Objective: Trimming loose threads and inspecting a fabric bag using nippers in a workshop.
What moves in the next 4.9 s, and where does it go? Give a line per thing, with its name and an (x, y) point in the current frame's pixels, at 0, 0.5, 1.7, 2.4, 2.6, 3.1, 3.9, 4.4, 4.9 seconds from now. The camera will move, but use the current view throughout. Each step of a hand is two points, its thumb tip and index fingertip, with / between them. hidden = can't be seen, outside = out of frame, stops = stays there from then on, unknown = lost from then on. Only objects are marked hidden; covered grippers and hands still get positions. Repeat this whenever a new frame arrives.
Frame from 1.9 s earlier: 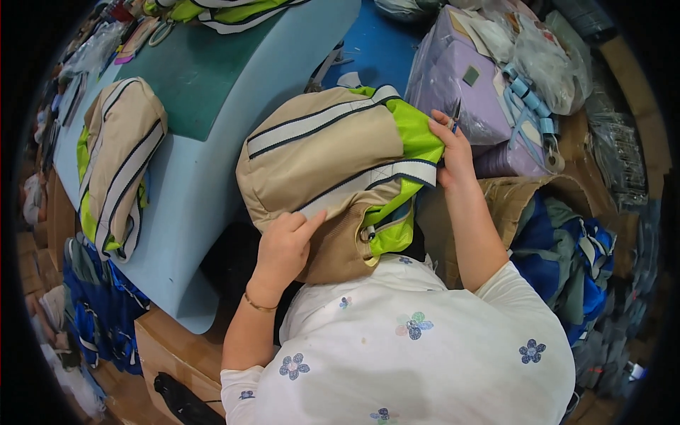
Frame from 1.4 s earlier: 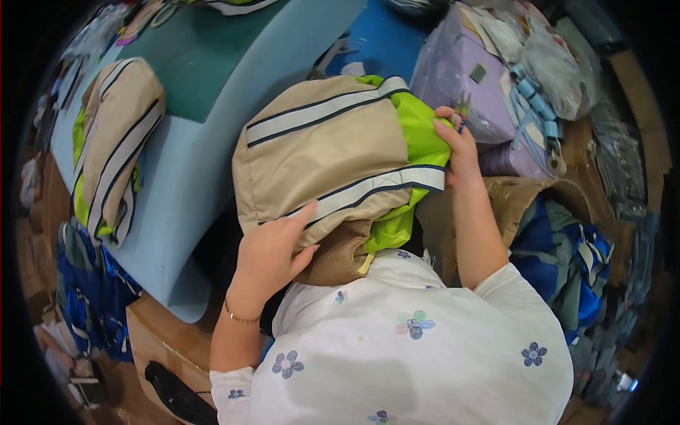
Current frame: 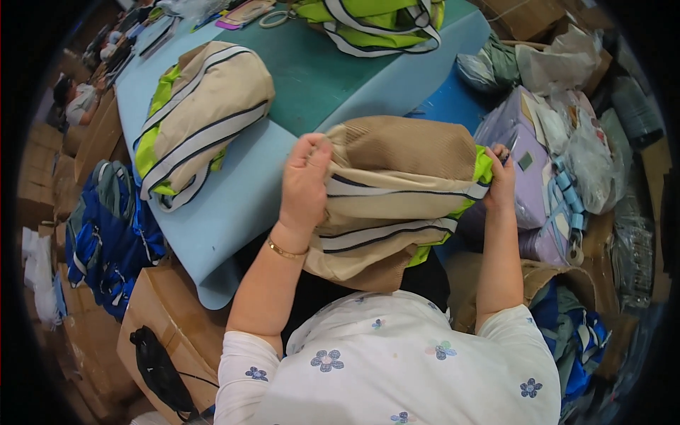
beige and lime green fabric bag: (398, 200) (383, 211) (380, 210) (375, 204) (374, 200) (376, 208) (376, 217) (380, 211) (394, 206)
blue-handled thread nippers: (503, 155) (462, 124) (306, 92) stops
left hand: (322, 143)/(332, 145) (336, 225)/(351, 213) (347, 236)/(326, 227) (334, 230)/(333, 219) (333, 223)/(331, 216) (359, 221)/(357, 204) (367, 217)/(366, 215) (385, 244)/(390, 231) (400, 238)/(384, 223)
right hand: (487, 151)/(493, 153) (444, 127)/(449, 111) (375, 264)/(361, 260) (371, 241)/(368, 229) (371, 227)/(374, 220) (378, 212)/(383, 208) (386, 207)/(386, 206) (399, 210)/(400, 207) (400, 211)/(411, 226)

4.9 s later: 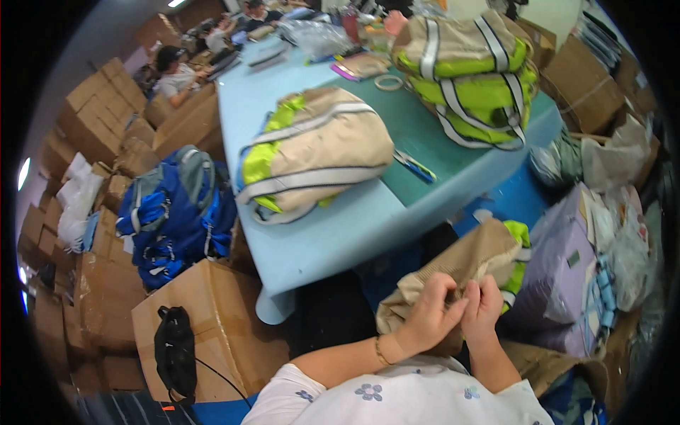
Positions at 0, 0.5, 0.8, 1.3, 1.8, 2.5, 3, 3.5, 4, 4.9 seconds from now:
beige and lime green fabric bag: (465, 276) (457, 275) (455, 282) (471, 317) (458, 294) (452, 297) (453, 299) (439, 292) (443, 298) (445, 297)
left hand: (464, 302)/(454, 289) (456, 291)/(452, 292) (454, 272)/(454, 279) (460, 276)/(447, 277) (448, 274)/(440, 273) (444, 262)/(441, 255) (442, 271)/(434, 260) (429, 275)/(428, 267) (424, 265)/(432, 279) (429, 270)/(442, 272)
right hand: (468, 282)/(474, 296) (466, 283)/(467, 288) (467, 280)/(462, 273) (497, 291)/(504, 302) (465, 271)/(475, 282) (450, 262)/(456, 258) (454, 257)/(451, 262) (450, 248)/(441, 250) (445, 267)/(446, 257) (450, 271)/(461, 257)

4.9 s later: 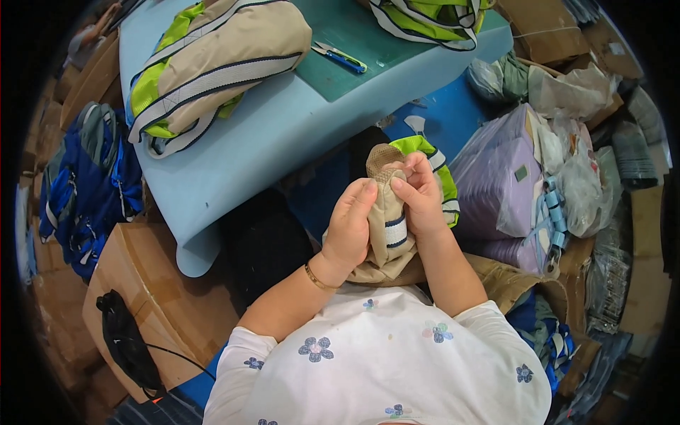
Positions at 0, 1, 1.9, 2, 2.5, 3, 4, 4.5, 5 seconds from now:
blue-handled thread nippers: (340, 57) (340, 57) (340, 57) (334, 55) (435, 138) (417, 174) (415, 173) (420, 170) (422, 180)
left hand: (368, 182)/(385, 184) (372, 181)/(382, 194) (365, 167)/(388, 174) (369, 169)/(383, 182) (382, 177)/(372, 190) (384, 178)/(381, 191) (380, 211)/(398, 187) (387, 199)/(396, 173) (395, 201)/(377, 194)
right hand: (394, 182)/(406, 165) (394, 180)/(397, 197) (338, 56)/(341, 40) (336, 61)/(339, 46) (413, 139)/(416, 144) (387, 179)/(405, 183) (391, 181)/(402, 179) (401, 175)/(407, 176) (402, 169)/(412, 175)

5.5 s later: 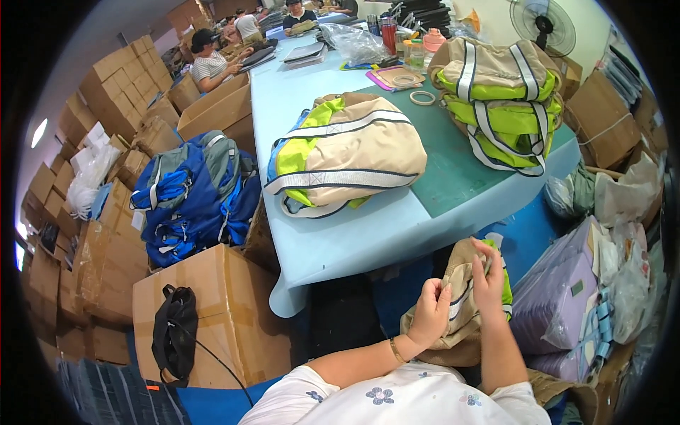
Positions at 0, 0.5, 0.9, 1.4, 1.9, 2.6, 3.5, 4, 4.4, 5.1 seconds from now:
beige and lime green fabric bag: (460, 303) (464, 314) (468, 315) (463, 312) stops
blue-handled thread nippers: (489, 263) (499, 284) (500, 278) (500, 285) (484, 305) (480, 294) (468, 314) (469, 314) (470, 314) (469, 306)
left hand: (449, 287)/(447, 287) (446, 287)/(445, 281) (461, 281)/(461, 283) (458, 293)/(452, 288) (458, 296)/(452, 288) (455, 298)/(447, 298) stops
right hand: (472, 260)/(474, 250) (486, 283)/(494, 282) (485, 276)/(493, 274) (491, 281)/(485, 274) (476, 295)/(472, 294) (463, 295)/(464, 282) (458, 304)/(459, 309) (459, 305)/(460, 310) (458, 306)/(460, 310) (459, 300)/(463, 304)

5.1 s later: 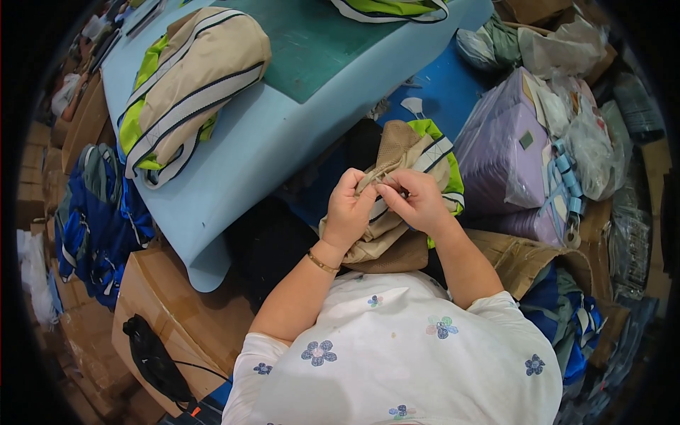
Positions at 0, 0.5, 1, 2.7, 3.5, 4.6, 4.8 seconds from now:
blue-handled thread nippers: (397, 192) (411, 196) (402, 199) (421, 169) (412, 192) (403, 197) (406, 197)
right hand: (381, 190)/(388, 192) (396, 182)/(403, 189) (383, 195)/(393, 201) (402, 169)/(404, 163) (406, 203)/(413, 172) (404, 210)/(404, 182) (406, 210)/(406, 183)

